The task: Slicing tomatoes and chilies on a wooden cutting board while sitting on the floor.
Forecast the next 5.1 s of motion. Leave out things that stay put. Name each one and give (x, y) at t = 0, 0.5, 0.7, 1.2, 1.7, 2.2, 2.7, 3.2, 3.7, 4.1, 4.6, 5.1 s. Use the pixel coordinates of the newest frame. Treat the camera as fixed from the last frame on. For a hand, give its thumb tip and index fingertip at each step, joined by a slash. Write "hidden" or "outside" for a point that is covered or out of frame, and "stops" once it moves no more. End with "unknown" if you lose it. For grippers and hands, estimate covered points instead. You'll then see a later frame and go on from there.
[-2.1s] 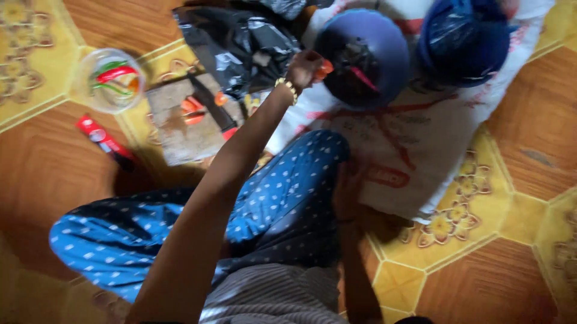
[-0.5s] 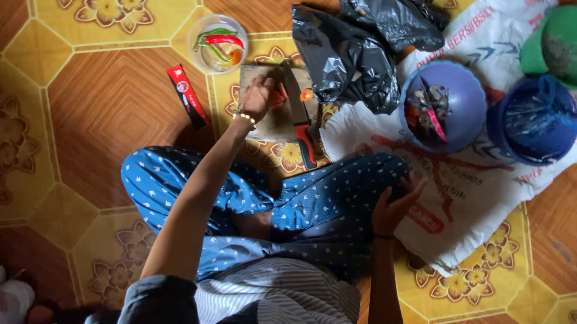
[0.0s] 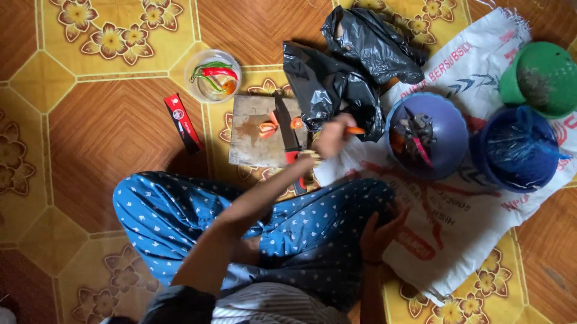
red-handled kitchen knife: (289, 140) (289, 140) (289, 140) (289, 140) (286, 135) (288, 132) (290, 134) (296, 141) (274, 147) (275, 140) (268, 152) (267, 150)
small whole tomato: (229, 86) (229, 86) (229, 86) (229, 86) (222, 81) (215, 74) (206, 66) (205, 68) (203, 68) (247, 121) (249, 127) (248, 127)
left hand: (350, 123)/(355, 122) (403, 151)/(410, 135) (359, 179)/(367, 167) (242, 134)/(245, 133) (228, 76)/(226, 79) (227, 74)/(213, 61) (208, 71)/(205, 54) (203, 75)/(202, 58) (201, 72)/(201, 58) (248, 122)/(247, 112) (252, 133)/(247, 119) (251, 133)/(247, 120)
right hand: (377, 211)/(409, 205) (382, 210)/(414, 204) (385, 210)/(417, 203) (378, 201)/(402, 190) (288, 174)/(292, 156) (289, 174)/(294, 151) (294, 174)/(298, 148) (294, 168)/(300, 149) (283, 175)/(283, 153) (278, 172)/(284, 157) (273, 177)/(277, 164) (270, 175)/(274, 162)

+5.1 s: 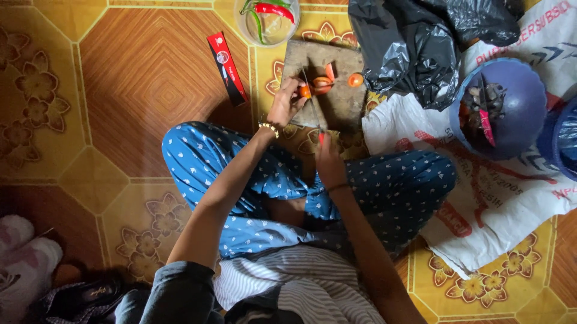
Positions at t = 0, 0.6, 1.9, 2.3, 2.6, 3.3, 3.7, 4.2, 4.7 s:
red-handled kitchen knife: (317, 119) (319, 117) (317, 115) (319, 120) (315, 122) (320, 119) (310, 123) (306, 114) (316, 120)
left hand: (305, 99)/(304, 84) (305, 101)/(301, 86) (305, 104)/(301, 88) (300, 100)/(297, 82) (301, 99)/(298, 83) (296, 100)/(294, 81) (296, 99)/(292, 83) (295, 99)/(292, 83) (300, 98)/(298, 81)
right hand: (319, 145)/(324, 132) (321, 145)/(326, 133) (318, 144)/(326, 130) (320, 151)/(325, 137) (317, 152)/(322, 140) (323, 148)/(326, 138) (315, 152)/(321, 139) (309, 142)/(314, 131) (322, 152)/(322, 144)

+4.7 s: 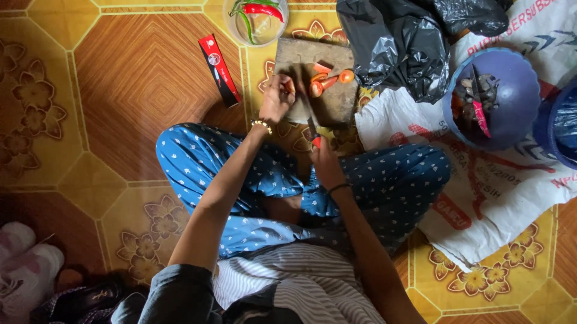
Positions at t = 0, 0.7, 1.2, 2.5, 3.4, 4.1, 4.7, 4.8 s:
red-handled kitchen knife: (309, 117) (360, 126) (355, 129) (373, 122) (425, 134) (417, 126) (413, 127) (413, 128)
round tomato end piece: (346, 76) (346, 76) (346, 76) (346, 76) (346, 76) (346, 76) (352, 91) (353, 94)
flat tomato slice: (322, 67) (330, 61) (335, 57) hidden hidden hidden hidden hidden
left hand: (293, 96)/(289, 79) (327, 59)/(330, 60) (326, 41)/(328, 35) (339, 75)/(340, 72) (366, 104)/(365, 99) (324, 87)/(320, 71) (343, 68)/(344, 60) (345, 65)/(346, 57)
right hand: (316, 149)/(316, 141) (355, 158)/(353, 149) (352, 159)/(348, 153) (360, 155)/(357, 154) (397, 162)/(397, 156) (393, 160)/(391, 157) (388, 161)/(386, 160) (387, 161)/(386, 159)

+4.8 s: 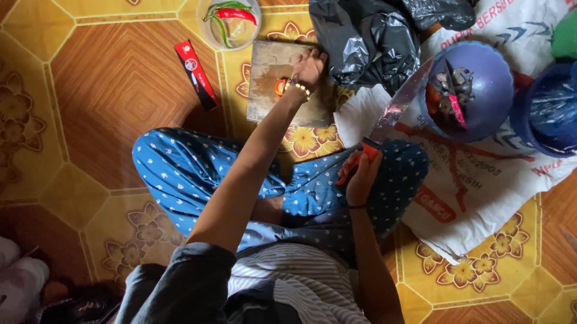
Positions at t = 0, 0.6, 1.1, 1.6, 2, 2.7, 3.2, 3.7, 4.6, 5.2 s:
red-handled kitchen knife: (387, 121) (375, 83) (395, 87) outside (513, 154) (364, 131) (282, 126) (295, 118) stops
red chili pepper: (236, 14) (236, 14) (236, 14) (236, 14) (236, 14) (236, 14) (236, 10) outside outside (214, 1)
round tomato end piece: (328, 89) (335, 106) (362, 113) outside hidden hidden hidden hidden hidden hidden
left hand: (324, 61)/(325, 54) (338, 108)/(335, 98) (342, 115)/(342, 100) (291, 130)/(300, 113) (227, 63)/(226, 56) (238, 26)/(239, 22) (234, 14)/outside (224, 4)/(220, 6) outside (229, 7)/outside
right hand: (363, 155)/(362, 154) (345, 117)/(366, 105) (366, 117)/(381, 109) outside (528, 150)/(526, 142) (357, 167)/(357, 163) (286, 153)/(292, 138) (294, 146)/(301, 132) (293, 150)/(298, 138) (293, 150)/(300, 138)

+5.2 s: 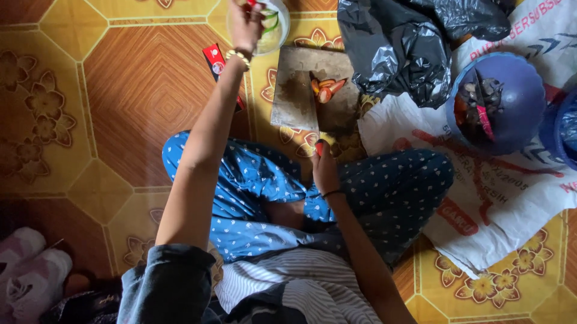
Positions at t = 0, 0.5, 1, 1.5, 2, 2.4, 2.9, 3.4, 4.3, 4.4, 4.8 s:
red-handled kitchen knife: (317, 126) (320, 118) (314, 113) (312, 113) (314, 110) (311, 115) stops
red chili pepper: (252, 4) (305, 79) (301, 85) (300, 87) (299, 90) stops
left hand: (260, 9)/outside (292, 95)/(303, 78) (294, 99)/(304, 85) (293, 95)/(301, 80) (294, 97)/(301, 87) (294, 98)/(298, 89) (297, 96)/(297, 85) (295, 100)/(295, 90) stops
right hand: (315, 153)/(322, 142) (319, 146)/(326, 125) (316, 148)/(317, 126) (314, 142)/(314, 118) (315, 145)/(315, 120) (313, 148)/(312, 124) (314, 147)/(313, 123) (311, 142)/(311, 117) (312, 148)/(311, 125) (312, 150)/(311, 126) (312, 145)/(311, 120)

